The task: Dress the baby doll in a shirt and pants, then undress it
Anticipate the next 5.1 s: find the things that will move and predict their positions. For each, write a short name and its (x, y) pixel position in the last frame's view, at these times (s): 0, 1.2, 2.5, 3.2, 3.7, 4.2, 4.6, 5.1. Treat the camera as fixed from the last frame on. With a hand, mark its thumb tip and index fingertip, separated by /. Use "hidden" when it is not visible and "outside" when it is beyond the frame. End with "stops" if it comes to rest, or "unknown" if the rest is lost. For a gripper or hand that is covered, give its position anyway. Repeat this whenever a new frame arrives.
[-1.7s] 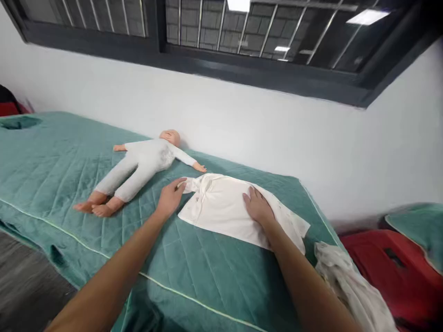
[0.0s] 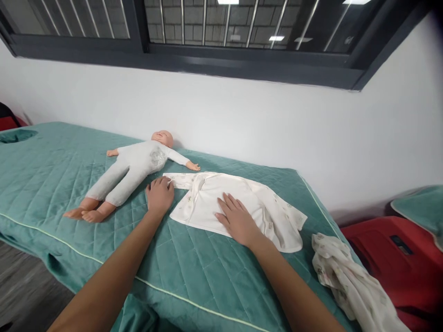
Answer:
left hand: (171, 182)/(172, 181) (172, 182)/(173, 184) (193, 211)/(192, 205) (217, 221)/(217, 224) (229, 223)/(226, 214) (197, 223)/(203, 206) (180, 222)/(191, 206) (173, 203)/(170, 201)
right hand: (218, 213)/(218, 200) (295, 203)/(300, 207) (208, 179)/(203, 177) (232, 181)/(224, 182) (229, 180)/(226, 183) (228, 183)/(227, 180) (227, 184)/(226, 179) (221, 172)/(218, 170)

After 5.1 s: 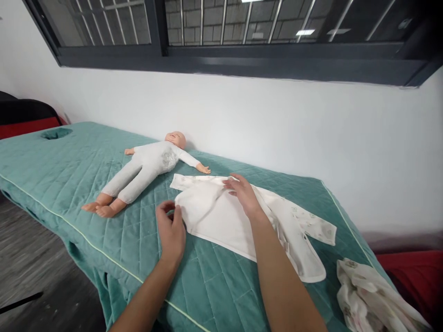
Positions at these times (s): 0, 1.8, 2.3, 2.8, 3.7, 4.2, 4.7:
baby doll with white cloth body: (152, 160) (154, 156) (175, 158) (248, 197) (249, 205) (265, 217) (267, 216)
white patterned baby shirt: (239, 218) (235, 219) (235, 219) (235, 219) (220, 221) (231, 222) (228, 221)
left hand: (179, 207)/(176, 204) (138, 151)/(141, 160) (158, 154)/(168, 165) (235, 195)/(242, 198) (213, 189)/(215, 189) (203, 179)/(205, 182) (206, 177)/(208, 178)

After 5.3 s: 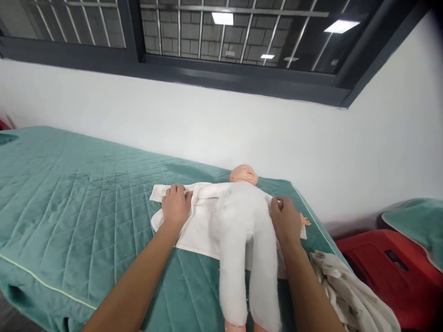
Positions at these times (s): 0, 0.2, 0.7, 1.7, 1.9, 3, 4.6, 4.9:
baby doll with white cloth body: (245, 219) (244, 218) (239, 213) (227, 218) (225, 220) (228, 215) (212, 214) (213, 213)
white patterned baby shirt: (211, 226) (211, 225) (211, 221) (224, 210) (222, 212) (245, 223) hidden (244, 222)
left hand: (190, 191)/(185, 190) (189, 193)/(181, 192) (200, 185)/(200, 187) (220, 229)/(220, 216) (204, 243)/(205, 241) (262, 198)/(260, 196) (261, 214)/(260, 210) (255, 213)/(255, 203)
right hand: (274, 198)/(274, 198) (271, 201)/(273, 199) (261, 196)/(264, 191) unknown

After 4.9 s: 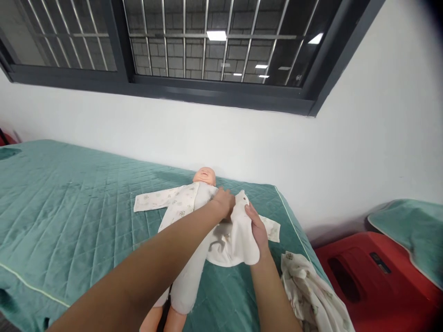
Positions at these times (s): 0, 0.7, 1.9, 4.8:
white patterned baby shirt: (216, 223) (205, 216) (193, 214) (206, 205)
left hand: (231, 215)/(233, 206) (218, 194)/(225, 187) (161, 245)/(165, 226) (152, 182)/(148, 178)
right hand: (243, 206)/(239, 196) (214, 217)/(209, 203) (203, 248)/(210, 222) (265, 205)/(280, 201)

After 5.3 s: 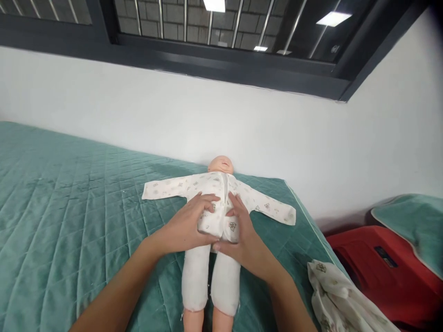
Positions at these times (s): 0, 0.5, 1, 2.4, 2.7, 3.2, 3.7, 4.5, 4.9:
white patterned baby shirt: (220, 201) (220, 194) (217, 211) (185, 331) stops
white patterned baby pants: (343, 301) (343, 301) (343, 301) (235, 291) (192, 264) (206, 265) (205, 282) (219, 288) (207, 294)
left hand: (216, 239)/(219, 214) (212, 211)/(206, 212) (134, 211)/(134, 215) unknown
right hand: (216, 244)/(224, 205) (240, 223)/(242, 228) (283, 242)/(293, 241) unknown

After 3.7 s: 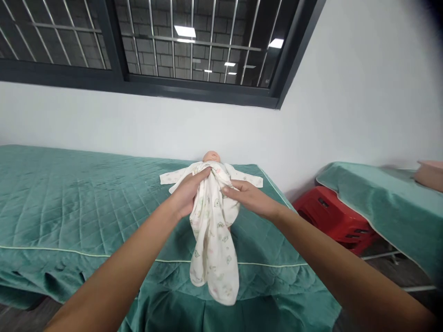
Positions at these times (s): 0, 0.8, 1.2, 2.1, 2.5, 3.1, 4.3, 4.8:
white patterned baby pants: (214, 226) (222, 231) (216, 236) (219, 264) (216, 254) (218, 251) (222, 227) (221, 222)
left hand: (215, 167)/(221, 173) (232, 226)/(233, 213) (224, 205)/(227, 202) (230, 245)/(233, 240) (225, 228)/(229, 229) (230, 225)/(228, 227) (234, 203)/(234, 200) (230, 196)/(228, 193)
right hand: (223, 189)/(217, 192) (237, 185)/(227, 183) (225, 226)/(217, 221) (235, 247)/(229, 236) (229, 227)/(226, 221) (235, 227)/(229, 223) unknown

